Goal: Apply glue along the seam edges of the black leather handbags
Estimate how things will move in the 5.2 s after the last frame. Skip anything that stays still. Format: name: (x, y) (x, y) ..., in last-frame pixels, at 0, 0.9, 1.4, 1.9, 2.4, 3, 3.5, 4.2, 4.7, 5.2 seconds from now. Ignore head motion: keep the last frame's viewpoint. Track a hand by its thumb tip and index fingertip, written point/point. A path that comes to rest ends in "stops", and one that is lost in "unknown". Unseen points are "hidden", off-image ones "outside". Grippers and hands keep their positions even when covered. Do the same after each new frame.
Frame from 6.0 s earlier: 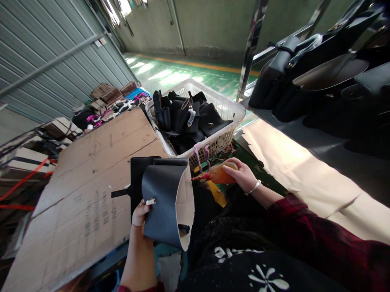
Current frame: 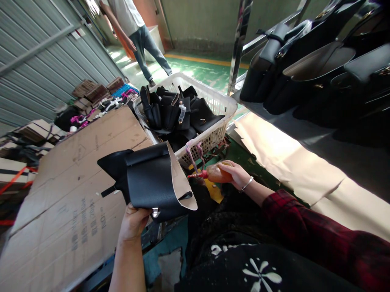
glue bottle with red nozzle: (218, 174) (219, 177) (219, 180) (216, 175) (221, 180) (220, 180) (222, 180) (222, 185) (220, 182) (223, 184)
left hand: (152, 210)/(147, 204) (153, 209)/(147, 204) (153, 208)/(147, 205) (153, 208)/(147, 202) (153, 206)/(147, 200) (154, 206)/(148, 198) (155, 204)/(149, 199) (154, 201)/(149, 195) (152, 201)/(147, 197) (150, 200)/(147, 193)
right hand: (217, 165)/(219, 166) (218, 168)/(221, 168) (217, 171)/(219, 171) (215, 167)/(217, 167) (220, 171)/(222, 170) (217, 171)/(219, 171) (220, 171)/(221, 171) (219, 176)/(220, 175) (221, 174)/(222, 172) (222, 176)/(223, 173)

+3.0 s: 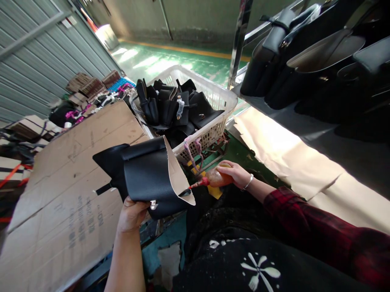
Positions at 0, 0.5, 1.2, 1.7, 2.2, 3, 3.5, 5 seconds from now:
black leather handbag: (147, 176) (148, 175) (150, 175) (147, 175) (150, 175) (127, 171) (68, 175) (142, 190)
glue bottle with red nozzle: (219, 177) (221, 176) (220, 182) (219, 179) (222, 181) (225, 173) (220, 174) (211, 165)
left hand: (151, 203)/(146, 196) (153, 202)/(146, 196) (151, 199)/(147, 193) (150, 199)/(145, 195) (148, 198)/(145, 190) (100, 172)/(89, 153) (49, 199)/(3, 181) (149, 216)/(146, 209)
right hand: (216, 168)/(218, 167) (218, 168)/(220, 168) (218, 173)/(219, 171) (220, 170)/(221, 168) (221, 172)/(221, 170) (230, 163)/(226, 164) (223, 164)/(219, 163) (212, 157)/(214, 156)

